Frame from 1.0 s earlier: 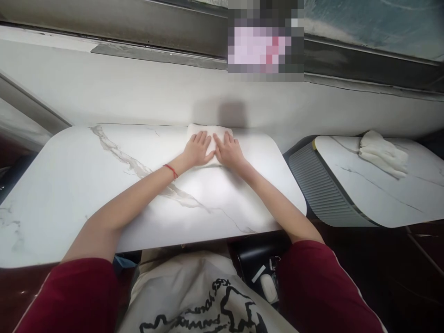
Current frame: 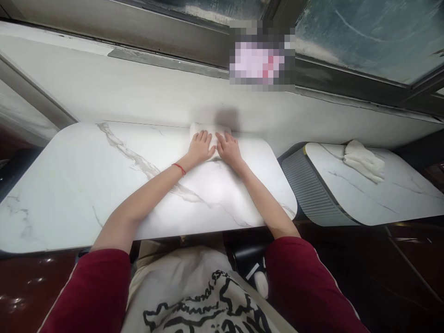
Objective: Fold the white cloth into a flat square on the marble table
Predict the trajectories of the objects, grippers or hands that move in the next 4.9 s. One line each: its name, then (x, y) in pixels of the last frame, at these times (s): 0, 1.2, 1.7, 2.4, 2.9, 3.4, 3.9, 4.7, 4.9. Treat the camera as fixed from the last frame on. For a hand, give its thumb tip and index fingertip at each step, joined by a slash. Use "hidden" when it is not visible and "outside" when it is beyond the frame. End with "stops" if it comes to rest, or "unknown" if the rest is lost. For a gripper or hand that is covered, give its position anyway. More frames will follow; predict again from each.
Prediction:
folded white cloth: (210, 142) (264, 166) (244, 142) (243, 143) (232, 179) (225, 184) (216, 150) (211, 142) (209, 142)
left hand: (213, 146)/(211, 135) (265, 172)/(264, 160) (246, 145)/(244, 136) (246, 144)/(243, 135) (238, 182)/(234, 170) (229, 191)/(227, 172) (219, 157)/(216, 143) (212, 145)/(211, 134) (212, 145)/(210, 135)
right hand: (219, 143)/(217, 134) (270, 170)/(272, 165) (249, 144)/(251, 138) (251, 142)/(252, 137) (244, 178)/(243, 168) (234, 182)/(230, 167) (222, 151)/(220, 141) (215, 141)/(215, 132) (216, 142)/(215, 133)

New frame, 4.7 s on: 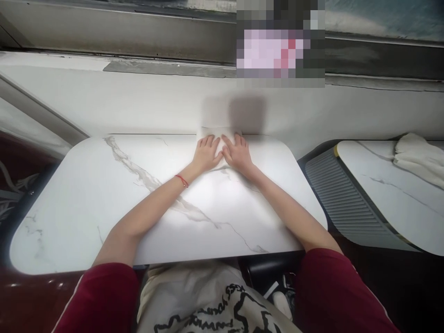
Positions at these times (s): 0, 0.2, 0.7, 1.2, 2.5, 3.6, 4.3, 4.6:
folded white cloth: (219, 148) (217, 148) (216, 160) (206, 206) (161, 157) (95, 227) (132, 148) (133, 144)
left hand: (220, 152)/(218, 140) (220, 152)/(218, 140) (216, 166)/(214, 153) (200, 190)/(199, 191) (160, 158)/(158, 148) (87, 231)/(92, 205) (133, 152)/(130, 138) (137, 146)/(134, 136)
right hand: (224, 147)/(223, 136) (225, 148)/(224, 137) (223, 160)/(221, 148) (212, 207)/(211, 186) (170, 166)/(168, 151) (100, 241)/(89, 220) (137, 158)/(132, 146) (145, 152)/(137, 142)

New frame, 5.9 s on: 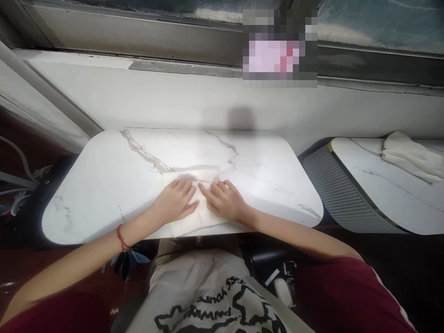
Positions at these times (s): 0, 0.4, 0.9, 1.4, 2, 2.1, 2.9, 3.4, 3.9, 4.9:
folded white cloth: (194, 200) (205, 175) (214, 148) (212, 141) (214, 141) (213, 144) (244, 205) (248, 186) (249, 150) (248, 143)
left hand: (198, 201)/(192, 194) (212, 174)/(204, 167) (218, 148)/(212, 138) (217, 140)/(212, 131) (214, 141)/(211, 133) (214, 144)/(210, 135) (249, 210)/(247, 189) (252, 193)/(252, 173) (254, 153)/(250, 139) (253, 145)/(249, 134)
right hand: (208, 198)/(200, 186) (216, 167)/(208, 164) (220, 149)/(216, 136) (218, 141)/(216, 130) (219, 141)/(217, 131) (219, 145)/(216, 134) (250, 200)/(246, 184) (253, 183)/(250, 167) (254, 145)/(250, 136) (256, 140)/(252, 132)

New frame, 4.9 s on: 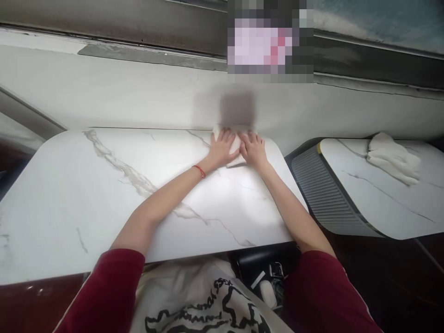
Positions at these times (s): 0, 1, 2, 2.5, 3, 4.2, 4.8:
folded white cloth: (234, 146) (251, 180) (239, 155) (226, 150) (214, 174) (207, 174) (187, 198)
left hand: (239, 149)/(235, 136) (252, 184)/(252, 167) (241, 167)/(239, 149) (226, 155)/(224, 148) (204, 178)/(205, 169) (205, 177)/(205, 170) (187, 204)/(185, 198)
right hand: (242, 143)/(239, 133) (262, 179)/(260, 167) (249, 151)/(243, 142) (235, 148)/(232, 142) (236, 97)/(247, 57) (215, 179)/(210, 165) (193, 210)/(188, 196)

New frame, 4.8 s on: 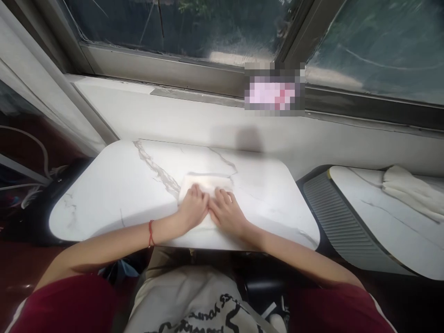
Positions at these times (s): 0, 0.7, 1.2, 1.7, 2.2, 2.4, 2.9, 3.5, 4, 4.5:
folded white cloth: (205, 199) (200, 156) (200, 155) (195, 191) (156, 216) (126, 211) (142, 167) (163, 153) (185, 217) (201, 190)
left hand: (205, 204)/(204, 199) (198, 159)/(197, 152) (197, 159)/(197, 152) (189, 193)/(191, 188) (146, 206)/(148, 210) (120, 205)/(118, 210) (134, 164)/(136, 159) (161, 154)/(162, 148) (188, 212)/(184, 208) (203, 185)/(202, 180)
right hand: (210, 209)/(207, 197) (201, 160)/(198, 151) (202, 160)/(199, 152) (191, 198)/(192, 186) (155, 224)/(156, 211) (133, 222)/(130, 209) (140, 174)/(139, 165) (168, 158)/(165, 153) (189, 219)/(188, 213) (205, 192)/(203, 178)

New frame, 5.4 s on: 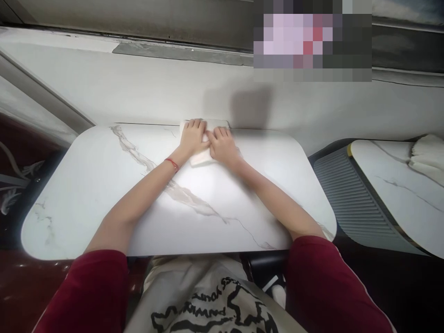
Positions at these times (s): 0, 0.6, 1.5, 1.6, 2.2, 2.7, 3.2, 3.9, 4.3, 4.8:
folded white cloth: (206, 142) (206, 141) (229, 215) (231, 213) (242, 167) (242, 145) (241, 144) (247, 178) (269, 212) (279, 208)
left hand: (208, 138)/(207, 130) (209, 137)/(205, 132) (235, 210)/(232, 196) (236, 211)/(234, 191) (246, 165)/(246, 150) (250, 142)/(247, 129) (248, 140)/(245, 128) (255, 179)/(251, 162) (275, 212)/(273, 192) (286, 209)/(284, 190)
right hand: (212, 143)/(207, 134) (214, 142)/(207, 133) (237, 210)/(235, 194) (237, 207)/(235, 188) (249, 162)/(246, 148) (249, 138)/(246, 126) (252, 136)/(247, 126) (259, 175)/(254, 161) (286, 212)/(278, 193) (295, 208)/(288, 190)

